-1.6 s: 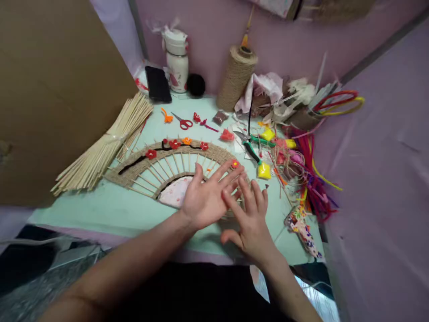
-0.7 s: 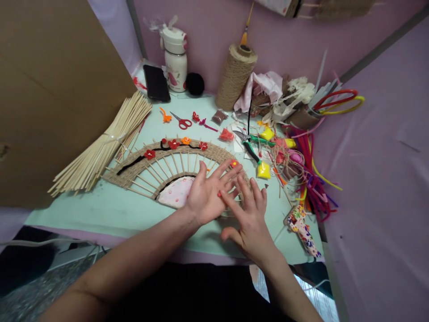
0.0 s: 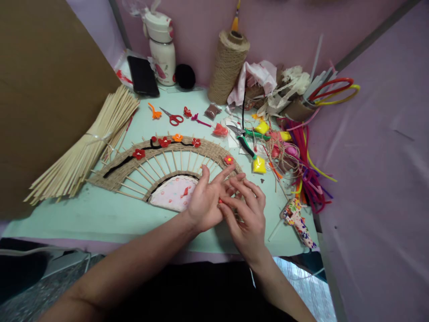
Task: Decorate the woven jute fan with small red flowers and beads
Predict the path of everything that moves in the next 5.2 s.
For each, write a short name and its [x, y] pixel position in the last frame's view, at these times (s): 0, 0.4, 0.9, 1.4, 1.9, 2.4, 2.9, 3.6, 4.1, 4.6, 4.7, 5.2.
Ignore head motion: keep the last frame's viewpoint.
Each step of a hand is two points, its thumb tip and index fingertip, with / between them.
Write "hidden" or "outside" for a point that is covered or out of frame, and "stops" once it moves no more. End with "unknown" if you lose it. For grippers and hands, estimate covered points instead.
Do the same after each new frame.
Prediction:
small red clay petal: [221, 201] [247, 183] [236, 178] [235, 179] [237, 180] [235, 180] [236, 180] [236, 180] [237, 180] [237, 181] [237, 181] [241, 182]
left hand: [204, 163]/[237, 164] [195, 165]/[216, 163] [196, 167]/[218, 165] [197, 168]/[217, 166] [201, 168]/[219, 168] [199, 170]/[219, 169] [199, 170]/[218, 170] [199, 170]/[217, 170] [201, 169]/[219, 173] [227, 187]/[235, 183] [227, 185]/[234, 181] [230, 187]/[235, 179]
right hand: [225, 203]/[222, 199] [251, 186]/[250, 184] [240, 181]/[236, 178] [239, 181]/[235, 178] [241, 184]/[239, 179] [239, 184]/[237, 179] [240, 182]/[236, 180] [238, 180]/[237, 182] [242, 183]/[238, 181] [240, 183]/[237, 181] [241, 183]/[237, 181] [251, 185]/[246, 176]

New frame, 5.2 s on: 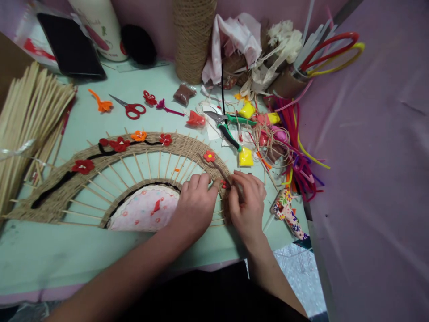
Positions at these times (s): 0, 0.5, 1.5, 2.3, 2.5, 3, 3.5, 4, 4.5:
red clay piece: [157, 207] [157, 207] [157, 207] [157, 207] [157, 207] [175, 226] [192, 231] [197, 235] [209, 224]
left hand: [212, 191]/[218, 180] [214, 192]/[219, 182] [214, 191]/[220, 180] [155, 205]/[153, 190] [152, 218]/[148, 208] [174, 225]/[178, 218] [191, 228]/[190, 227] [190, 230]/[190, 228] [164, 212]/[162, 211]
right hand: [236, 188]/[229, 177] [233, 193]/[231, 178] [231, 195]/[228, 184] [238, 200]/[239, 188] [224, 205]/[225, 193] [192, 228]/[186, 218] [194, 230]/[191, 230] [196, 234]/[199, 239] [210, 222]/[208, 223]

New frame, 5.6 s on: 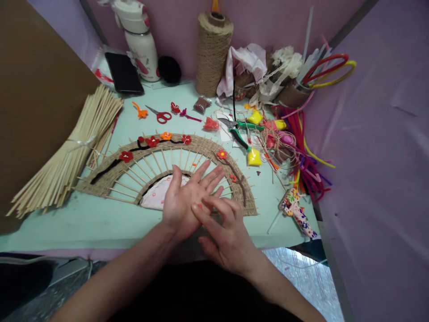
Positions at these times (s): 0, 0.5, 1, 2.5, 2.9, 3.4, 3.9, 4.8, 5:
red clay piece: [199, 206] hidden hidden hidden [208, 196] hidden hidden [222, 191] [225, 192]
left hand: [177, 164]/[211, 161] [185, 166]/[222, 167] [196, 168]/[228, 167] [197, 168]/[226, 165] [183, 163]/[217, 156] [183, 161]/[218, 156] [186, 160]/[222, 158] [199, 159]/[232, 160] [203, 160]/[233, 159]
right hand: [202, 232]/[195, 205] [201, 227]/[204, 191] [202, 222]/[207, 187] [201, 239]/[199, 201] [199, 240]/[205, 194] [195, 251]/[198, 202] [196, 253]/[202, 197] [231, 197]/[228, 188] [226, 196]/[222, 191]

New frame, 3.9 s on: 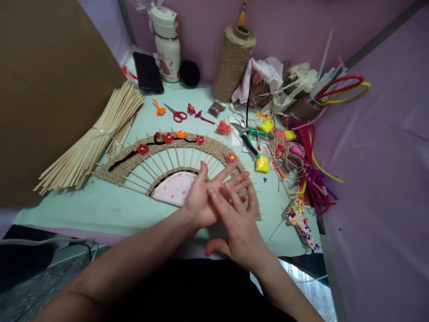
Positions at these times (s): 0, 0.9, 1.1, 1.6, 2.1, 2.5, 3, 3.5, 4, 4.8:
red clay piece: hidden [232, 192] [234, 193] [248, 183] [252, 181] [248, 181] [244, 179] stops
left hand: [202, 158]/[235, 160] [214, 159]/[245, 164] [219, 160]/[247, 163] [239, 178]/[240, 178] [239, 176]/[238, 179] [241, 177]/[242, 180] [235, 182]/[236, 184] [237, 183]/[235, 187] [238, 182]/[237, 185] [234, 178]/[238, 180]
right hand: [204, 247]/[216, 194] [242, 198]/[240, 189] [236, 197]/[233, 192] [251, 184]/[251, 180] [254, 184]/[256, 177] [251, 184]/[251, 176] [243, 181]/[245, 170] [244, 182]/[248, 171] [247, 184]/[249, 174] [251, 184]/[247, 173]

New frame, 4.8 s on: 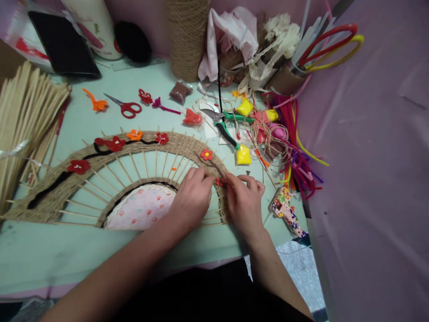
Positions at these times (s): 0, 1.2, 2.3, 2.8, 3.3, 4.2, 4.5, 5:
left hand: [210, 182]/[216, 181] [211, 181]/[219, 176] [208, 190]/[216, 177] [210, 191]/[217, 181] [211, 190]/[217, 179] [150, 201]/[155, 185] [148, 202]/[154, 187] [184, 198]/[188, 196]
right hand: [230, 185]/[224, 173] [228, 184]/[224, 171] [229, 185]/[224, 172] [229, 191]/[223, 182] [232, 187]/[226, 177] [226, 195]/[219, 189] [232, 195]/[225, 188] [223, 199]/[218, 190]

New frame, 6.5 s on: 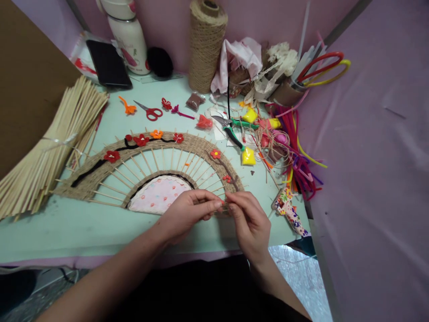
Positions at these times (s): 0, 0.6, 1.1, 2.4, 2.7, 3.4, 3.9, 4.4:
tiny red clay ball: [224, 203] [222, 203] [221, 205] [212, 204] [206, 198] [197, 191] [189, 185] [187, 199]
left hand: [225, 203]/[222, 208] [227, 202]/[224, 209] [225, 208]/[221, 208] [209, 187]/[215, 202] [208, 197]/[211, 195] [196, 183]/[200, 183] [178, 161]/[203, 158] [175, 162]/[206, 160]
right hand: [232, 204]/[225, 194] [227, 205]/[220, 193] [225, 208]/[221, 205] [235, 140]/[233, 141] [223, 124]/[218, 125] [229, 122]/[223, 120] [205, 211]/[206, 182] [184, 255]/[189, 192]

